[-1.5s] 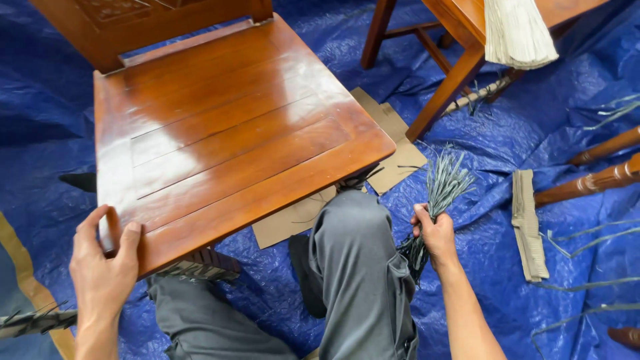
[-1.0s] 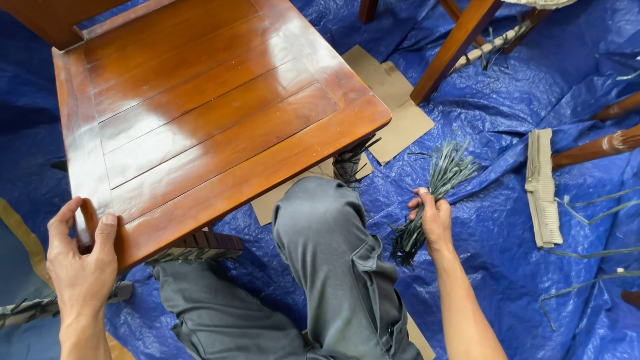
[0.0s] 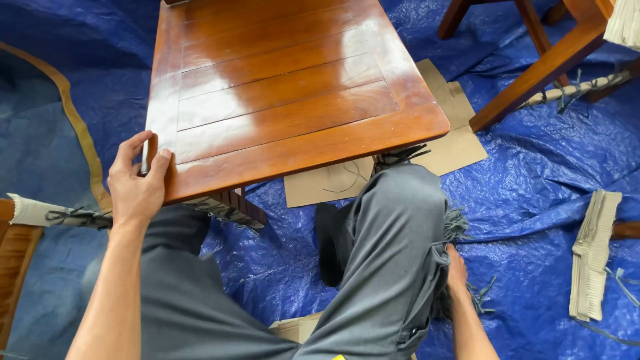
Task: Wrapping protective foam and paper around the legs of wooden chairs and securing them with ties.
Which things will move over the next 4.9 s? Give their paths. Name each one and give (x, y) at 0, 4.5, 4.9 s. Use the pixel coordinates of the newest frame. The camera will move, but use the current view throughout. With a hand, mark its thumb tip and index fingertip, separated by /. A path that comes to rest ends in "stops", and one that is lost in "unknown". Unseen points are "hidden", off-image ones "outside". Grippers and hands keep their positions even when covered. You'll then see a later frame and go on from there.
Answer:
varnished wooden chair: (285, 100) (279, 6) (284, 4)
bundle of grey ties: (453, 262) (337, 96) (337, 96)
left hand: (164, 151)/(145, 133) (121, 12)/(131, 6) outside

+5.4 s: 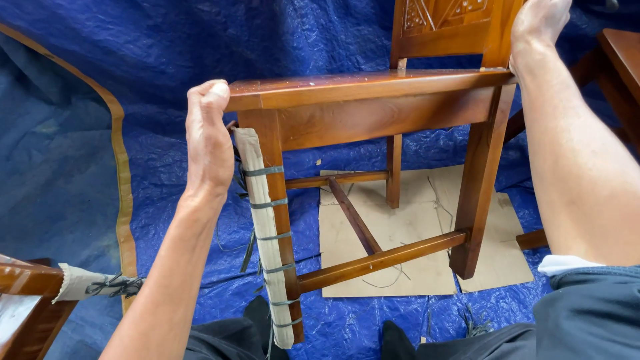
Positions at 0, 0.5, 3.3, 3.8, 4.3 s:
varnished wooden chair: (375, 130) (368, 130) hidden hidden (342, 186)
wide corrugated cardboard strip: hidden hidden (589, 321) (384, 237) (377, 250)
left hand: (217, 89)/(229, 84) (204, 82)/(215, 67) unknown
right hand: outside outside/(615, 74) (557, 332)/(574, 343) (396, 267)/(404, 255) (394, 276)/(401, 263)

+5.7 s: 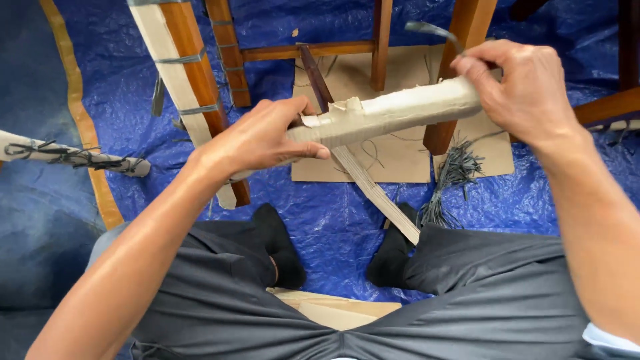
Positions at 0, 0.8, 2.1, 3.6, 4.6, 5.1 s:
wide corrugated cardboard strip: (365, 118) (344, 97) (343, 101) (345, 109) (342, 95) (342, 99)
single grey tie: (445, 36) (424, 95) (406, 99) (319, 132) (331, 100) (328, 117)
left hand: (332, 156)/(312, 128) (329, 119)/(314, 105) (329, 134)/(325, 107) (320, 108)/(306, 125) (331, 115)/(330, 105) (329, 98)/(317, 96)
right hand: (461, 66)/(462, 66) (407, 114)/(402, 116) (420, 100)/(419, 103) (329, 131)/(326, 135) (335, 63)/(332, 87) (392, 116)/(378, 124)

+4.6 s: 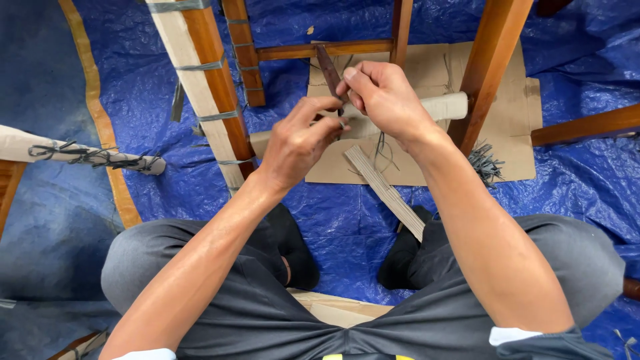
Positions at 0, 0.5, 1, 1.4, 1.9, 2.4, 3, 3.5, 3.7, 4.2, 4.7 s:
single grey tie: (342, 112) (338, 129) (333, 132) (334, 121) (336, 112) (337, 112) (335, 109) (336, 111) (337, 118) stops
left hand: (342, 128)/(341, 118) (340, 109)/(327, 107) (331, 101)/(317, 106) (340, 109)/(330, 103) (327, 99)/(330, 108) (324, 103)/(324, 107) (326, 60)/(324, 56) (330, 106)/(316, 83) (330, 117)/(321, 115) (337, 134)/(323, 110) (326, 123)/(332, 114)
right hand: (346, 73)/(342, 97) (405, 126)/(390, 134) (334, 154)/(328, 165) (341, 124)/(344, 138) (352, 59)/(346, 90) (341, 113)/(336, 116) (335, 121)/(331, 123) (332, 111)/(329, 127) (336, 110)/(340, 128) (339, 127)/(343, 130) (344, 124)/(342, 115)

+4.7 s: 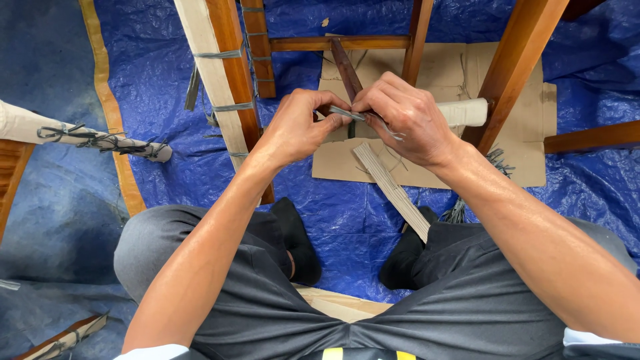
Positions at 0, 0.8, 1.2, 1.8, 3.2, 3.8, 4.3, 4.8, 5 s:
left hand: (344, 117)/(349, 109) (340, 147)/(332, 143) (340, 157)/(331, 154) (340, 155)/(333, 151) (340, 135)/(335, 129) (349, 122)/(344, 96) (343, 116)/(328, 92) (343, 113)/(339, 109) (337, 117)/(328, 114)
right hand: (362, 119)/(361, 109) (361, 97)/(368, 95) (363, 91)/(377, 82) (353, 105)/(358, 107) (348, 113)/(350, 121) (357, 116)/(360, 120) (355, 120)/(352, 104) (363, 110)/(358, 104) (368, 120)/(371, 114)

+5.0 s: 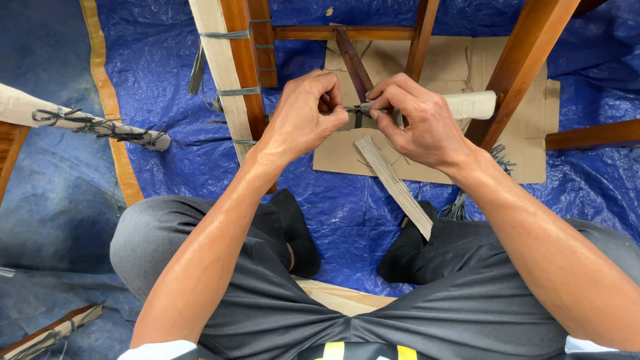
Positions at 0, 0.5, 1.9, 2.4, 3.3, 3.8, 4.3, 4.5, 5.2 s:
bundle of grey ties: (474, 185) (474, 185) (471, 179) (427, 177) (519, 149) (554, 145) (505, 189) (474, 208) (471, 203)
single grey tie: hidden hidden hidden hidden hidden (401, 192) (372, 126) (351, 142) (340, 154)
left hand: (342, 111)/(332, 107) (336, 101)/(321, 100) (329, 85)/(326, 72) (372, 125)/(378, 111) (404, 214)/(403, 171) (395, 224)/(397, 208) (330, 121)/(301, 147) (335, 133)/(302, 158) (336, 79)/(333, 79)
right hand: (373, 115)/(377, 108) (384, 132)/(387, 128) (455, 183)/(453, 186) (428, 202)/(426, 197) (511, 142)/(498, 151) (597, 120)/(589, 134) (527, 168)/(524, 168) (500, 169)/(521, 167) (346, 176)/(335, 175)

